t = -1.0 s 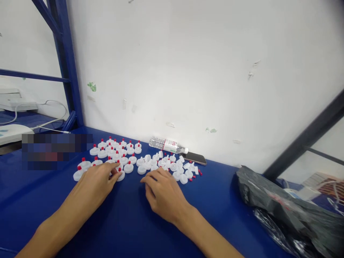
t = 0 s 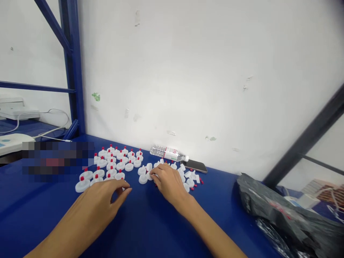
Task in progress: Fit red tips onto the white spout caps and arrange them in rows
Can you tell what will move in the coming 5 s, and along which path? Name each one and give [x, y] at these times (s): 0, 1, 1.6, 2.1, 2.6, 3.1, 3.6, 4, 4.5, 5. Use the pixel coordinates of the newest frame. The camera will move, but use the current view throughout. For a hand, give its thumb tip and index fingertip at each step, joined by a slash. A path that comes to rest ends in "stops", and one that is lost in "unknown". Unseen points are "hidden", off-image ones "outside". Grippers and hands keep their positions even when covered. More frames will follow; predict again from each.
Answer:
white spout cap: [150, 176] [143, 204] [144, 203] stops
right hand: [152, 175]/[151, 174] [160, 183]/[159, 182] [162, 185]/[164, 185] [153, 193]/[153, 194] [148, 197]/[147, 198] [148, 196]/[145, 198] [148, 195]/[145, 198] [148, 195]/[145, 197] [148, 196]/[146, 196] [148, 199]/[147, 196]

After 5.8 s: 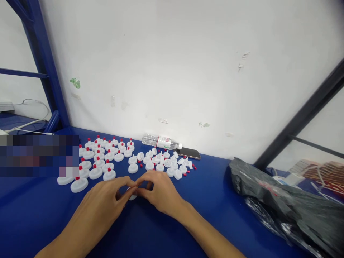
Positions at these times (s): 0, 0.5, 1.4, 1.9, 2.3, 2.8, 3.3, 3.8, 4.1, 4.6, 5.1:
white spout cap: [132, 195] [131, 189] [107, 180] [105, 183] [104, 182] stops
small red tip: [133, 184] [131, 184] [105, 176] hidden hidden hidden [103, 174] stops
white spout cap: hidden hidden [161, 168] [161, 168] [161, 168] [143, 173] [134, 190] [133, 188] [130, 187] [132, 190] [133, 184]
small red tip: hidden hidden hidden hidden hidden hidden hidden [153, 172] [145, 169] [134, 181] [137, 175]
left hand: [133, 186]/[135, 189] [126, 182]/[129, 183] [98, 174]/[100, 178] [102, 174]/[105, 179] unknown
right hand: [132, 191]/[132, 187] [132, 200]/[134, 179] [163, 159]/[162, 154] [164, 163]/[164, 160] [164, 162]/[165, 164] [147, 166]/[148, 169] [154, 169]/[154, 164] [156, 172]/[157, 173] [146, 170]/[144, 173] [135, 181]/[132, 183] [135, 179]/[132, 173]

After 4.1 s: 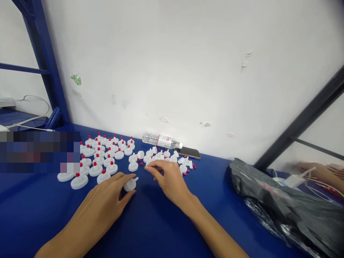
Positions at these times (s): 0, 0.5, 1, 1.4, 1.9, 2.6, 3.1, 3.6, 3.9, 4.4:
white spout cap: [130, 185] [132, 188] [133, 183] [133, 185] [139, 181] [126, 178] [116, 176] stops
small red tip: [145, 168] [134, 179] [138, 173] [139, 174] [140, 175] [127, 172] [117, 170] stops
white spout cap: [133, 166] [133, 166] [133, 166] [133, 166] [133, 166] [133, 166] [133, 166] [133, 178] [134, 183] [135, 191]
left hand: [131, 186]/[135, 178] [131, 190]/[129, 194] [135, 183]/[134, 160] [135, 184]/[134, 161] [136, 188]/[131, 202] [133, 186]/[136, 189] [134, 190]/[140, 187] [135, 180]/[135, 166] [139, 185]/[139, 182] [140, 190]/[139, 188]
right hand: [146, 168]/[144, 172] [136, 179]/[132, 182] [135, 177]/[133, 171] [134, 178]/[131, 171] [139, 178]/[137, 174] [156, 169]/[145, 165] [145, 170]/[134, 157] [136, 174]/[134, 172] [139, 173]/[137, 171] [161, 168]/[162, 166]

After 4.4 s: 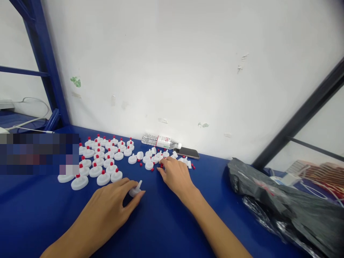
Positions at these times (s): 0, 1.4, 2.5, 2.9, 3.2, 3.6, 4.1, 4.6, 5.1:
white spout cap: [135, 191] [133, 183] [133, 182] [143, 180] [143, 179] [143, 177] [133, 173] stops
white spout cap: [149, 166] [149, 166] [149, 166] [149, 166] [149, 166] [149, 166] [149, 166] [139, 181] [136, 190]
left hand: [140, 190]/[139, 188] [139, 183]/[138, 181] [139, 182]/[129, 168] [136, 183]/[137, 182] [140, 192]/[145, 194] [141, 198]/[151, 193] [135, 193]/[140, 185] [140, 186]/[139, 169] [141, 190]/[142, 183]
right hand: [160, 169]/[162, 167] [138, 174]/[137, 173] [136, 175]/[137, 173] [142, 172]/[141, 171] [140, 174]/[140, 174] [143, 170]/[138, 174] [153, 167]/[147, 158] [140, 172]/[138, 169] [163, 164]/[165, 164]

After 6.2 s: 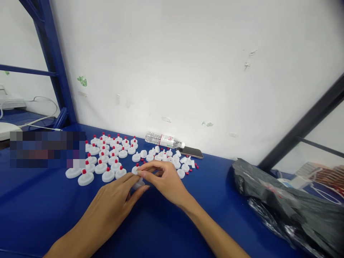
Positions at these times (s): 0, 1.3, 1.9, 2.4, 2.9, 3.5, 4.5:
white spout cap: [138, 184] [141, 176] [146, 169] [131, 165] stops
small red tip: hidden [143, 168] [147, 163] [132, 160] stops
white spout cap: [144, 153] [144, 153] [144, 153] [142, 154] [142, 155] [135, 168] [142, 188]
left hand: [145, 185]/[144, 182] [144, 179]/[137, 158] [140, 185]/[142, 191] [137, 186]/[139, 200] [138, 186]/[141, 198] [134, 175]/[137, 167] [142, 190]/[147, 184]
right hand: [138, 173]/[136, 171] [143, 170]/[141, 167] [151, 166]/[143, 160] [145, 162]/[129, 159] [142, 157]/[139, 151] [138, 171]/[136, 170] [147, 168]/[144, 168]

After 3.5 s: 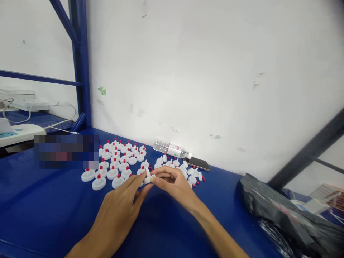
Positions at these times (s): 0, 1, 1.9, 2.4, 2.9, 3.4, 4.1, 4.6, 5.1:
white spout cap: [148, 177] [153, 197] [148, 190] [149, 188] [155, 186] [153, 180] [150, 177] stops
white spout cap: [145, 165] [145, 165] [145, 165] [145, 165] [145, 165] [145, 165] [145, 165] [150, 161] [143, 192]
left hand: [147, 184]/[148, 175] [152, 199]/[156, 193] [148, 193]/[147, 194] [149, 192]/[148, 191] [147, 187]/[146, 185] [148, 191]/[142, 209] [147, 191]/[144, 208] [140, 180]/[141, 167] [148, 189]/[147, 196]
right hand: [153, 180]/[149, 178] [156, 177]/[153, 177] [152, 184]/[155, 174] [151, 185]/[152, 178] [151, 181]/[153, 178] [156, 176]/[150, 175] [155, 159]/[152, 160] [149, 157]/[151, 160] [150, 156]/[150, 159]

